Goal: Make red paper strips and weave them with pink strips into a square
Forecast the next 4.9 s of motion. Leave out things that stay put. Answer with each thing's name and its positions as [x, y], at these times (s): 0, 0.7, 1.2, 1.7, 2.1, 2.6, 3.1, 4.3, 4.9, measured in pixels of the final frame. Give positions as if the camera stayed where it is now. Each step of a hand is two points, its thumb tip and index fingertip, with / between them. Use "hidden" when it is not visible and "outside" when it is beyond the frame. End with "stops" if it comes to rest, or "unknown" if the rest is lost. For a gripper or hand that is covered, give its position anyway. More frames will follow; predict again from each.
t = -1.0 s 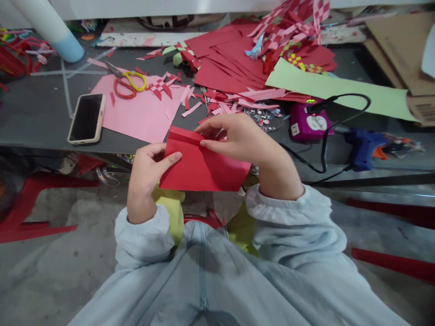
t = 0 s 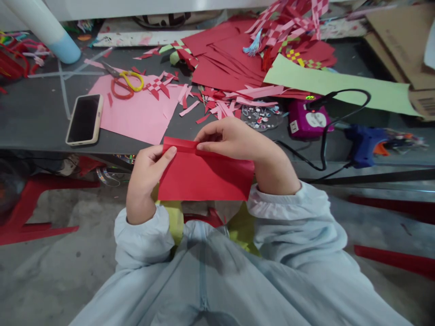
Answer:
red paper sheet: [205, 173] [200, 176] [195, 176] [181, 153] [184, 158] [185, 171] [176, 155] [180, 126] [188, 139]
left hand: [179, 149]/[180, 155] [176, 144]/[173, 163] [170, 140]/[173, 159] [168, 145]/[169, 141] [170, 152]/[170, 144] [184, 158]/[183, 154] [159, 151]/[153, 148] [154, 147]/[150, 142] [164, 151]/[155, 144]
right hand: [199, 148]/[193, 150] [188, 141]/[181, 145] [184, 145]/[183, 154] [186, 152]/[183, 143] [191, 159]/[185, 154] [188, 159]/[186, 160] [207, 161]/[200, 142] [203, 103]/[206, 114] [230, 76]/[226, 99]

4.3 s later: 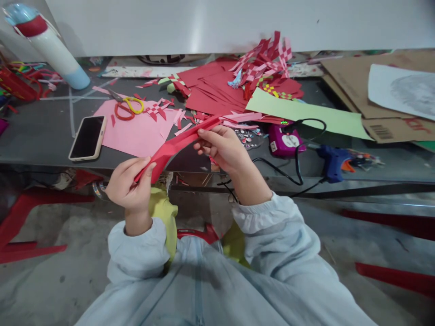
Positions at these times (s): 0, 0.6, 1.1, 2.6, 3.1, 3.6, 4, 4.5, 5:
red paper sheet: [175, 147] [183, 157] [210, 154] [216, 209] [196, 181] [189, 174] [187, 178] [178, 176] [173, 171]
left hand: [153, 164]/[149, 160] [161, 168]/[154, 162] [185, 224]/[190, 168] [183, 182]/[176, 181] [146, 174]/[141, 176] [138, 173]/[135, 173] [138, 170]/[134, 172] [157, 170]/[154, 172] [162, 171]/[153, 171]
right hand: [194, 129]/[198, 137] [215, 110]/[214, 125] [230, 114]/[234, 124] [180, 182]/[182, 188] [205, 172]/[208, 182] [205, 174]/[212, 174] [203, 175]/[208, 177] [171, 180]/[173, 169] [172, 173]/[172, 175]

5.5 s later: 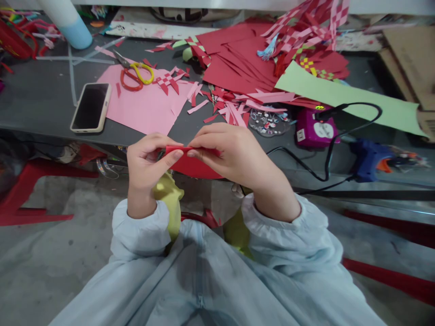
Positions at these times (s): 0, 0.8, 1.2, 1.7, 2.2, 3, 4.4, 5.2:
red paper sheet: [192, 163] [196, 168] [195, 167] [189, 155] [192, 148] [194, 162] [221, 173] [203, 170]
left hand: [184, 153]/[183, 149] [185, 152]/[178, 138] [184, 147]/[178, 142] [168, 142]/[163, 145] [169, 148]/[164, 149] [188, 155]/[187, 150] [183, 151]/[181, 156] [178, 146]/[175, 153]
right hand: [188, 151]/[187, 156] [190, 150]/[188, 154] [190, 148]/[188, 153] [197, 151]/[192, 133] [200, 150]/[199, 150] [192, 154]/[189, 160] [217, 146]/[219, 154] [209, 149]/[209, 155]

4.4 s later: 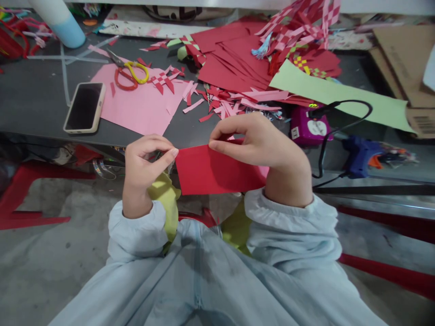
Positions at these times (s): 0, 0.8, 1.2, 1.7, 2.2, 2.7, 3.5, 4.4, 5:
red paper sheet: [216, 172] [198, 170] [205, 169] [206, 169] [223, 159] [231, 146] [234, 133] stops
left hand: [178, 151]/[176, 156] [172, 146]/[170, 153] [165, 143]/[161, 150] [163, 142]/[158, 146] [188, 121]/[189, 115] [236, 121]/[237, 122] [224, 108]/[223, 117] [233, 113]/[231, 120] [226, 112]/[225, 126]
right hand: [211, 145]/[214, 154] [204, 149]/[204, 154] [218, 146]/[220, 152] [220, 147]/[222, 151] [236, 134]/[236, 139] [248, 120]/[243, 126] [248, 133]/[243, 113] [241, 126]/[236, 123] [245, 128]/[236, 129]

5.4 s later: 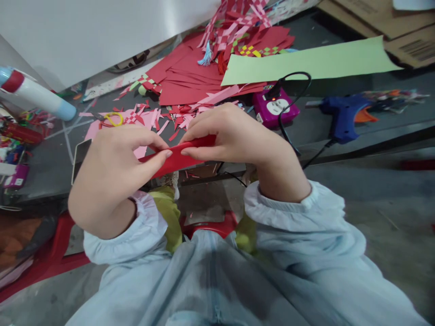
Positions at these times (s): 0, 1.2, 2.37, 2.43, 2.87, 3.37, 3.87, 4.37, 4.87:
red paper sheet: [177, 158] [179, 159] [175, 156] [174, 154] [176, 132] [177, 136] [178, 188] [178, 186] [170, 182]
left hand: [163, 151]/[165, 157] [165, 149]/[165, 160] [162, 147]/[160, 155] [159, 144]/[160, 150] [123, 124]/[96, 88] [120, 127]/[127, 140] [148, 155]/[145, 150] [173, 156]/[173, 155] [166, 152]/[169, 156]

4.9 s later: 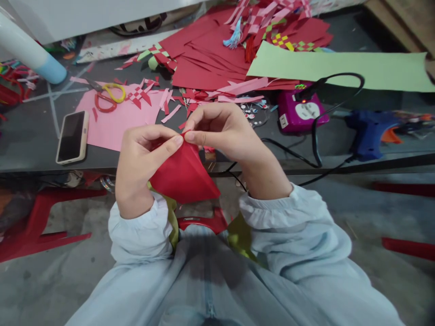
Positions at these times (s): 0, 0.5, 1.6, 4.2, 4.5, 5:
red paper sheet: [184, 175] [187, 178] [192, 183] [188, 167] stops
left hand: [182, 139]/[184, 144] [181, 138]/[183, 144] [175, 131]/[173, 137] unknown

